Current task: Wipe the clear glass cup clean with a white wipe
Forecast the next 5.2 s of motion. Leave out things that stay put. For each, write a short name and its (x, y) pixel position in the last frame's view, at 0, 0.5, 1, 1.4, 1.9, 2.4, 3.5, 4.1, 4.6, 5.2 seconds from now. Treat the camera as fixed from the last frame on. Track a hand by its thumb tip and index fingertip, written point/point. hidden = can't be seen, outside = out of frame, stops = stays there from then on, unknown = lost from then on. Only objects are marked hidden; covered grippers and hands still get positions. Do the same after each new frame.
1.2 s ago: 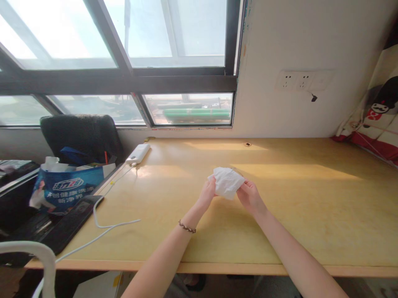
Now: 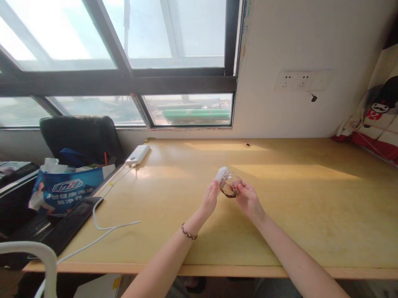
clear glass cup: (230, 185) (222, 184) (239, 176) (230, 184) (226, 181) (236, 183) (229, 183) (230, 182) (223, 190) (238, 179)
white wipe: (221, 175) (214, 174) (227, 181) (217, 175) (215, 176) (222, 178) (218, 181) (219, 181) (216, 176) (223, 181)
left hand: (218, 181)/(226, 175) (212, 175)/(221, 175) (226, 186)/(232, 180) (219, 181)/(226, 176) (220, 179)/(226, 176) (225, 186)/(231, 185) (219, 180)/(225, 183) (224, 184)/(228, 184) (218, 179)/(222, 185) (234, 196)/(238, 183)
right hand: (240, 185)/(238, 188) (232, 188)/(229, 177) (247, 178)/(246, 179) (236, 187)/(235, 187) (235, 183)/(231, 187) (239, 181)/(235, 184) (232, 187)/(233, 186) (229, 189)/(230, 186) (228, 190)/(227, 189) (240, 182)/(241, 184)

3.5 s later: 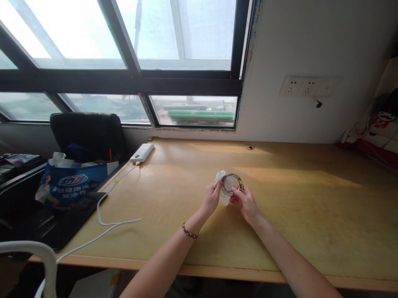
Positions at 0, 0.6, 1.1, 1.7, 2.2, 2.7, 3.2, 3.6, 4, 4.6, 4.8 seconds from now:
clear glass cup: (231, 185) (233, 183) (225, 191) (241, 181) (235, 184) (238, 177) (225, 185) (227, 187) (229, 187) (236, 181) (233, 182)
white wipe: (221, 182) (221, 182) (219, 177) (226, 182) (224, 177) (231, 201) (225, 199) (225, 200) (217, 176) (229, 187) (225, 182)
left hand: (222, 181)/(227, 184) (226, 185)/(231, 186) (220, 180)/(224, 186) (236, 198)/(240, 185) (235, 198)/(241, 184) (229, 195)/(231, 204) (217, 179)/(227, 182) (220, 180)/(229, 183) (219, 181)/(226, 179) (230, 189)/(234, 198) (227, 188)/(231, 189)
right hand: (234, 189)/(235, 188) (232, 191)/(232, 187) (230, 191)/(230, 191) (242, 184)/(243, 186) (240, 186)/(236, 187) (246, 181)/(243, 182) (228, 197)/(224, 189) (235, 186)/(230, 186) (235, 187)/(233, 189) (235, 188)/(241, 187) (229, 193)/(237, 188)

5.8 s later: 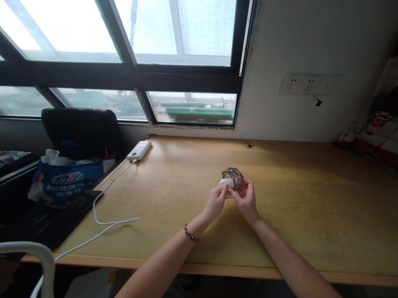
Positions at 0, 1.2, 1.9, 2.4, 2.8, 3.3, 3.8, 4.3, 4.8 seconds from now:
clear glass cup: (233, 179) (231, 180) (233, 181) (231, 181) (231, 183) (233, 182) (232, 183) (228, 188) (236, 199)
white wipe: (226, 185) (224, 181) (223, 182) (225, 186) (219, 180) (222, 179) (208, 174) (215, 176) (231, 179)
left hand: (228, 186)/(233, 194) (229, 188)/(229, 193) (229, 189)/(229, 195) (230, 186)/(236, 197) (225, 188)/(225, 185) (228, 189)/(229, 188) (218, 177)/(219, 175) (226, 181)/(229, 178) (228, 184)/(240, 188)
right hand: (232, 190)/(240, 181) (234, 187)/(241, 177) (235, 187)/(240, 177) (237, 186)/(241, 176) (234, 187)/(237, 177) (239, 184)/(241, 176) (242, 182)/(238, 178) (237, 186)/(235, 178) (243, 180)/(242, 179)

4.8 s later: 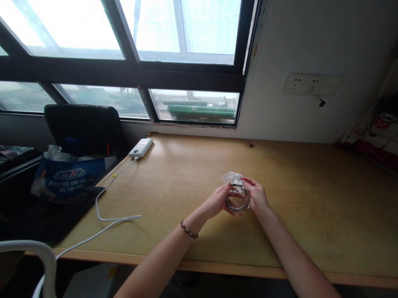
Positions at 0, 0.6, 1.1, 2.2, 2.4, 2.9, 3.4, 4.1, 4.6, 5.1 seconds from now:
clear glass cup: (237, 198) (227, 191) (223, 180) (222, 177) (224, 178) (225, 179) (226, 187) stops
white wipe: (232, 178) (228, 177) (231, 181) (250, 177) (234, 183) (230, 191) (232, 181) (232, 184) (227, 191) (239, 178)
left hand: (230, 183)/(241, 187) (225, 180)/(225, 184) (226, 182)/(220, 179) (217, 176)/(215, 176) (221, 179)/(217, 176) (225, 183)/(220, 176) (222, 178)/(222, 183) (220, 178)/(221, 181) (225, 183)/(223, 183) (218, 177)/(226, 178)
right hand: (244, 180)/(243, 178) (232, 191)/(227, 186) (224, 196)/(221, 190) (252, 179)/(249, 178) (235, 189)/(231, 182) (229, 192)/(224, 195) (231, 191)/(226, 181) (237, 190)/(232, 180) (231, 195)/(224, 193) (243, 188)/(236, 179)

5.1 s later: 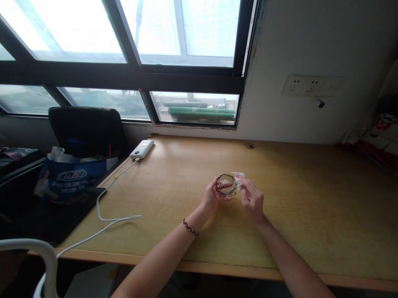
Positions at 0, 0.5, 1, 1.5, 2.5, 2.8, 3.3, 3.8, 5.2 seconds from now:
clear glass cup: (226, 185) (231, 190) (230, 183) (228, 183) (231, 192) (222, 179) (228, 181) (222, 181) (226, 192)
white wipe: (239, 179) (238, 179) (243, 181) (234, 187) (238, 181) (236, 190) (241, 186) (238, 181) (237, 182)
left hand: (218, 178)/(225, 179) (225, 183)/(231, 180) (221, 180)/(227, 176) (221, 180)/(231, 179) (228, 185)/(235, 184) (229, 188)/(222, 171) (233, 196)/(219, 168) (227, 186)/(222, 176) (222, 181)/(235, 186)
right hand: (242, 189)/(236, 180) (241, 180)/(234, 177) (239, 184)/(238, 175) (234, 193)/(228, 182) (240, 185)/(235, 177) (238, 184)/(232, 186) (240, 181)/(235, 177) (240, 187)/(235, 178) (238, 186)/(234, 193)

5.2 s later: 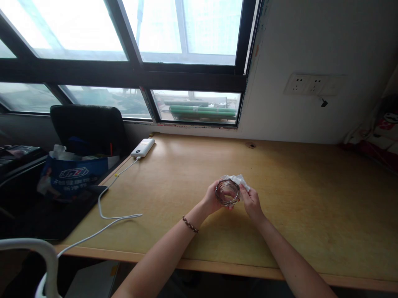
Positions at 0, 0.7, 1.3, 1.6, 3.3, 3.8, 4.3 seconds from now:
clear glass cup: (228, 191) (222, 184) (217, 180) (215, 176) (294, 171) stops
white wipe: (239, 181) (239, 185) (235, 187) (231, 192) (296, 190) (298, 188) (294, 187)
left hand: (223, 180)/(236, 186) (215, 176)/(224, 175) (209, 175)/(218, 174) (206, 172)/(214, 171) (239, 202)/(239, 206) stops
right hand: (240, 186)/(235, 192) (239, 187)/(236, 193) (236, 190)/(230, 187) (236, 192)/(228, 196) (290, 175)/(298, 175) stops

